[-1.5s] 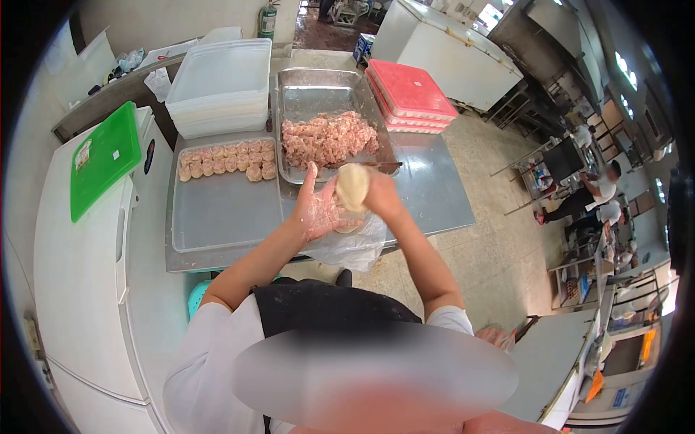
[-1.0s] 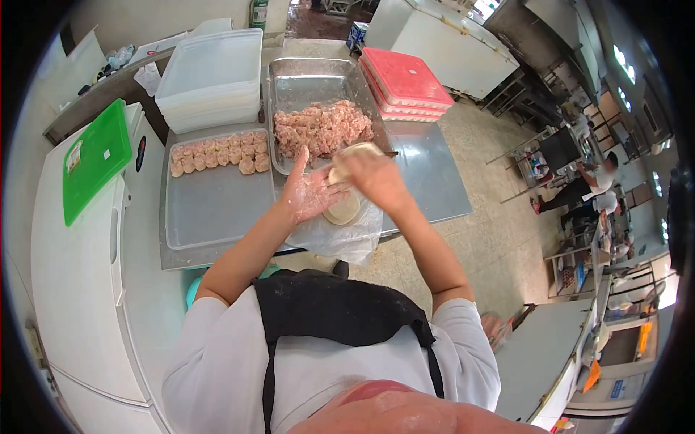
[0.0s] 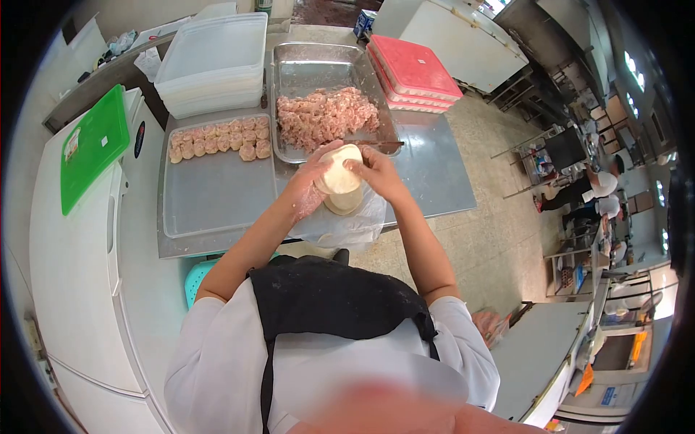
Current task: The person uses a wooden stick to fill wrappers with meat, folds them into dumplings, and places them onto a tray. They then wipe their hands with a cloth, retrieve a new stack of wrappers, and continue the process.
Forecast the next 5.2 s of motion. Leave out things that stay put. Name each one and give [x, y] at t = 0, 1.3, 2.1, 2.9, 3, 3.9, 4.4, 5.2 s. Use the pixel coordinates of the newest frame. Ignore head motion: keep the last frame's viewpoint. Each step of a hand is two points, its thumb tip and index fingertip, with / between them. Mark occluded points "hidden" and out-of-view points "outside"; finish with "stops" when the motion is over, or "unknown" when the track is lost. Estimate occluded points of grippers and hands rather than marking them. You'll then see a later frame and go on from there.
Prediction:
stack of round dumpling wrappers: [340, 169] [313, 196] [381, 193] [353, 200] [353, 200] [353, 200] [353, 200] [347, 205]
stack of round dumpling wrappers: [344, 201] hidden [351, 194] [314, 173] [333, 166] [331, 167] [291, 213] [336, 191]
left hand: [330, 159]/[340, 143] [312, 139]/[360, 150] [354, 201]/[355, 176] [301, 168]/[301, 157] [322, 161]/[327, 150] [285, 137]/[335, 141] [288, 153]/[339, 157] [341, 205]/[338, 179]
right hand: [347, 165]/[346, 151] [320, 200]/[312, 182] [384, 189]/[388, 176] [340, 174]/[334, 164] [337, 162]/[333, 150] [325, 183]/[317, 166] [299, 215]/[291, 190] [351, 210]/[357, 179]

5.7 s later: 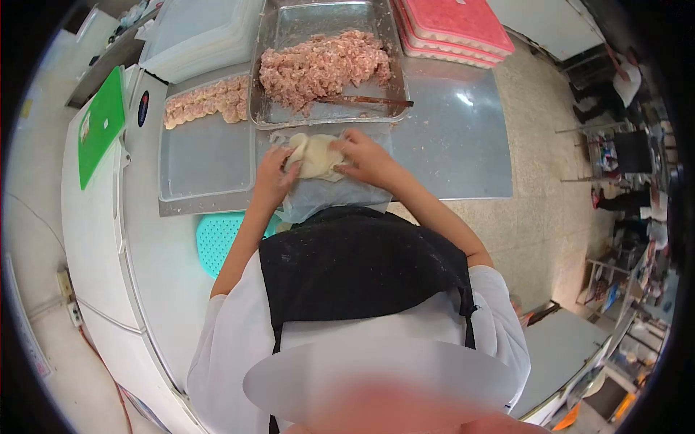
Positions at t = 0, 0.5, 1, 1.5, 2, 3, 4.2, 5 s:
wooden stick: [366, 100] [366, 100] [354, 100] [324, 112] [324, 108] [296, 116] [369, 47] [344, 54]
single round dumpling wrapper: hidden hidden [295, 154] [292, 152] [269, 133] [223, 113] [294, 57] [299, 64]
left hand: [300, 167]/[295, 153] [321, 170]/[316, 153] [299, 168]/[295, 164] [317, 167]/[313, 163] [255, 137]/[256, 133] [205, 114]/[212, 107] [296, 52]/[289, 39] [323, 70]/[309, 63]
right hand: [341, 166]/[334, 145] [349, 169]/[340, 153] [379, 100]/[376, 94] [357, 108]/[358, 107] [352, 101]/[357, 102] [312, 113]/[327, 112] [389, 49]/[378, 45] [379, 65]/[369, 56]

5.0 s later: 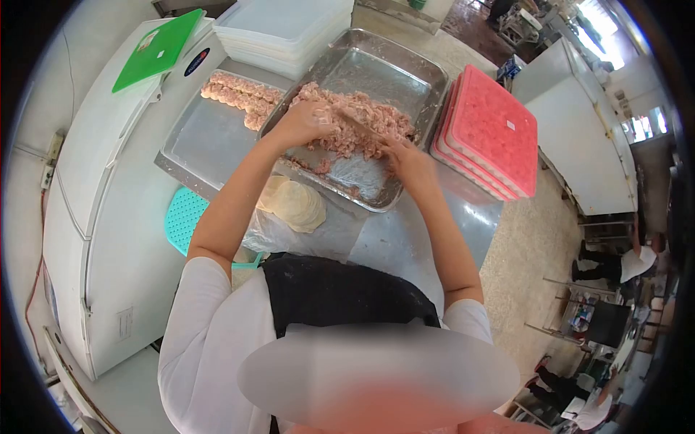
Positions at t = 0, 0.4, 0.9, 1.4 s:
wooden stick: [364, 128] [369, 118] [342, 154] [322, 147]
single round dumpling wrapper: [319, 117] [315, 124] [310, 135] [271, 131]
left hand: [335, 134]/[329, 120] [328, 137]/[332, 98] [324, 154]/[330, 125] [283, 154]/[288, 124]
right hand: [387, 155]/[385, 141] [395, 154]/[397, 138] [378, 179]/[374, 171] [345, 168]/[349, 150]

